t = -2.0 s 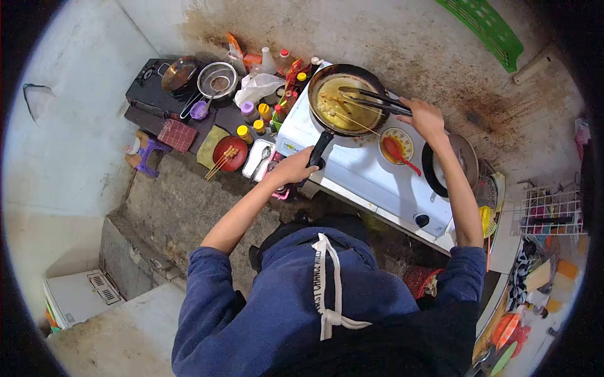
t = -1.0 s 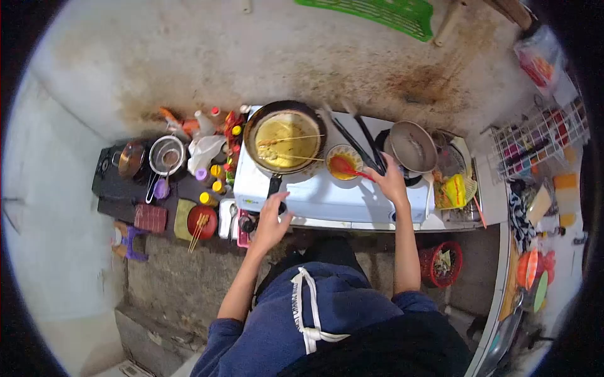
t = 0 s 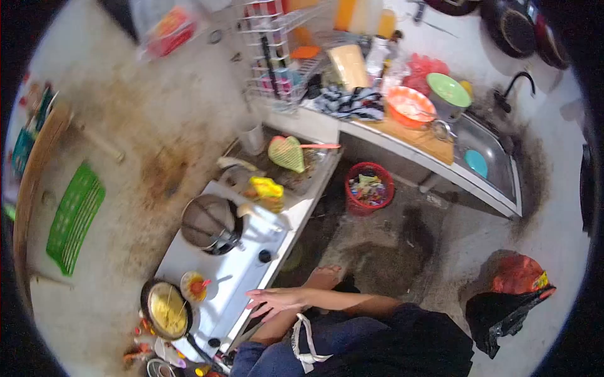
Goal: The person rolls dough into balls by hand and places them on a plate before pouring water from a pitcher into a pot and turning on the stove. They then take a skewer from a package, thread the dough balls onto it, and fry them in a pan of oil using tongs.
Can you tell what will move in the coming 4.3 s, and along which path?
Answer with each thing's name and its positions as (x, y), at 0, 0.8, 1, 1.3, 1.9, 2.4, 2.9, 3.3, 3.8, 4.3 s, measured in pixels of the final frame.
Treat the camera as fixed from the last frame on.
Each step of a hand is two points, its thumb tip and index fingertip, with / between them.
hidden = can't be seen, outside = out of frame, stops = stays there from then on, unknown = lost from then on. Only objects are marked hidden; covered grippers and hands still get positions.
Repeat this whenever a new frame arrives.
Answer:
orange and white bowl: (411, 106) (411, 106) (410, 106) (408, 111) (411, 104) (413, 102) (418, 92) stops
small white dough ball: hidden hidden hidden hidden hidden hidden (409, 104) (411, 101) (412, 87) hidden
left hand: (336, 281)/(337, 273) (424, 120)/(427, 117) (417, 101)/(420, 99) (413, 101)/(419, 99) (402, 98)/(406, 84) (403, 110)/(400, 91) (409, 105)/(406, 89) (413, 106)/(410, 97) (408, 76)/(411, 77) (411, 75)/(415, 74)
right hand: (254, 293)/(245, 295) (436, 124)/(432, 119) (440, 116)/(438, 114) (441, 106)/(444, 100) (420, 107)/(414, 102) (411, 106)/(406, 105) (413, 107)/(410, 104) (414, 103)/(411, 99) (419, 87)/(413, 84) (415, 78)/(415, 64)

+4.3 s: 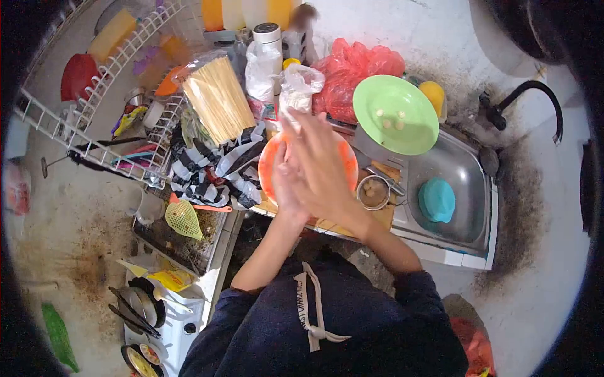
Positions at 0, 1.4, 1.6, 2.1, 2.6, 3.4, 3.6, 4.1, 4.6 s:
small white dough ball: hidden hidden hidden hidden (315, 189) (333, 191) (334, 192) (336, 196) (338, 208)
left hand: (282, 146)/(303, 124) (276, 167)/(296, 142) (303, 166)/(320, 153) (277, 146)/(302, 123) (270, 157)/(296, 121) (293, 174)/(320, 140) (263, 152)/(280, 108) (271, 167)/(317, 117) (297, 177)/(332, 141)
right hand: (277, 171)/(288, 117) (280, 220)/(281, 156) (294, 172)/(312, 130) (328, 204)/(303, 146) (318, 188)/(319, 129) (320, 207)/(316, 144) (314, 230)/(316, 151) (341, 208)/(343, 132) (315, 232)/(329, 142)

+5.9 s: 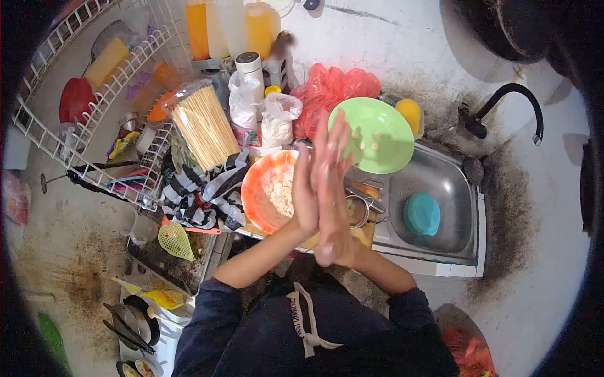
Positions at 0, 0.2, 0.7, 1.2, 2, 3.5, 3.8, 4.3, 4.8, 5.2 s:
small white dough ball: (349, 182) (365, 163) (371, 146) (376, 134) stops
small white dough ball: hidden hidden hidden hidden (290, 196) (294, 174) (289, 177) hidden hidden hidden
left hand: (298, 145)/(335, 115) (359, 132)/(368, 114) (358, 77)/(362, 82) (332, 125)/(340, 102) (271, 209)/(268, 188) (286, 191)/(284, 179) (284, 173)/(284, 161) (266, 175)/(281, 149) (267, 185)/(286, 155) (258, 193)/(288, 157)
right hand: (327, 255)/(328, 159) (398, 138)/(393, 93) (394, 90)/(386, 74) (363, 165)/(346, 115) (294, 196)/(283, 188) (299, 178)/(295, 171) (295, 177)/(292, 169) (263, 196)/(264, 153) (275, 210)/(282, 143) (258, 206)/(309, 159)

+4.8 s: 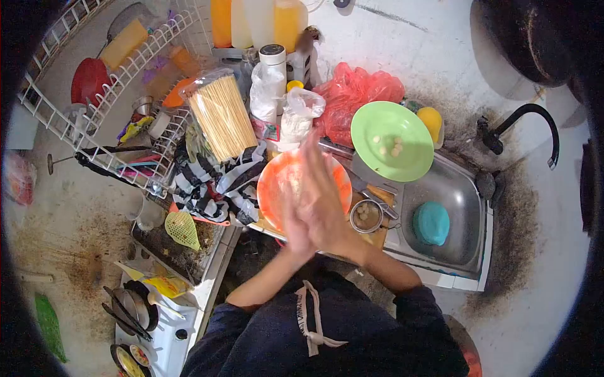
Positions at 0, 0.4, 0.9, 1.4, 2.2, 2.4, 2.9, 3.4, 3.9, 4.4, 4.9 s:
left hand: (292, 187)/(311, 156) (279, 193)/(314, 158) (273, 183)/(297, 145) (289, 179)/(303, 148) (273, 196)/(284, 142) (295, 206)/(302, 157) (293, 206)/(303, 156) (286, 197)/(305, 157) (287, 196)/(306, 155) (290, 201)/(295, 141) (285, 204)/(293, 146)
right hand: (299, 214)/(310, 144) (279, 206)/(333, 162) (298, 201)/(319, 142) (306, 236)/(328, 151) (362, 194)/(347, 138) (370, 191)/(348, 133) (370, 192)/(354, 130) (288, 197)/(335, 143) (353, 195)/(348, 135) (360, 177)/(338, 130) (372, 185)/(347, 126)

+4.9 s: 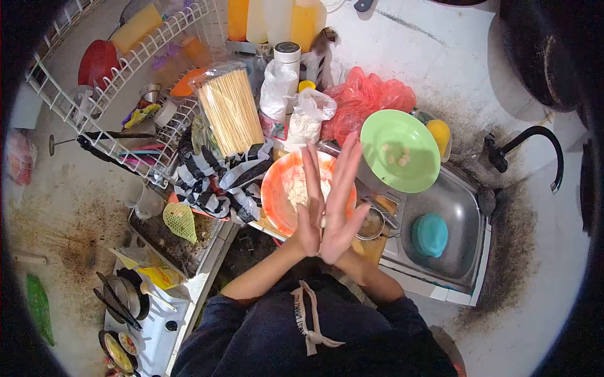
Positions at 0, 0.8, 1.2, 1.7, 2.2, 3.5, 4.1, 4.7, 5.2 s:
small white dough ball: (324, 221) hidden hidden hidden (384, 142) stops
small white dough ball: hidden hidden hidden hidden hidden (309, 191) (310, 183) (290, 195) (298, 206)
left hand: (294, 209)/(304, 149) (380, 126)/(387, 104) (410, 87)/(412, 87) (378, 110)/(396, 107) (291, 215)/(279, 178) (307, 205)/(298, 178) (305, 197)/(305, 170) (271, 159)/(291, 141) (257, 176)/(276, 142)
right hand: (385, 198)/(363, 135) (429, 148)/(431, 111) (425, 115)/(435, 95) (399, 117)/(398, 94) (319, 197)/(312, 186) (311, 192)/(309, 185) (318, 188)/(311, 181) (301, 212)/(294, 184) (304, 208)/(309, 152)

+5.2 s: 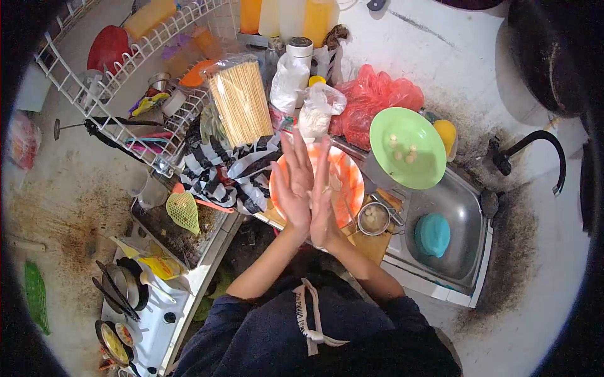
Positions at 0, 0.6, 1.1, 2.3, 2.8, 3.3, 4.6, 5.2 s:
small white dough ball: (311, 194) hidden hidden hidden hidden hidden hidden (437, 158)
left hand: (271, 162)/(289, 131) (303, 182)/(306, 147) (298, 193)/(304, 146) (294, 172)/(328, 152) (294, 175)/(327, 157) (292, 169)/(329, 155) (421, 117)/(435, 125) (348, 153)/(370, 150)
right hand: (317, 195)/(323, 141) (353, 171)/(335, 137) (363, 178)/(349, 138) (273, 200)/(285, 144) (275, 191)/(291, 137) (279, 188)/(289, 134) (455, 128)/(467, 111) (355, 167)/(363, 124)

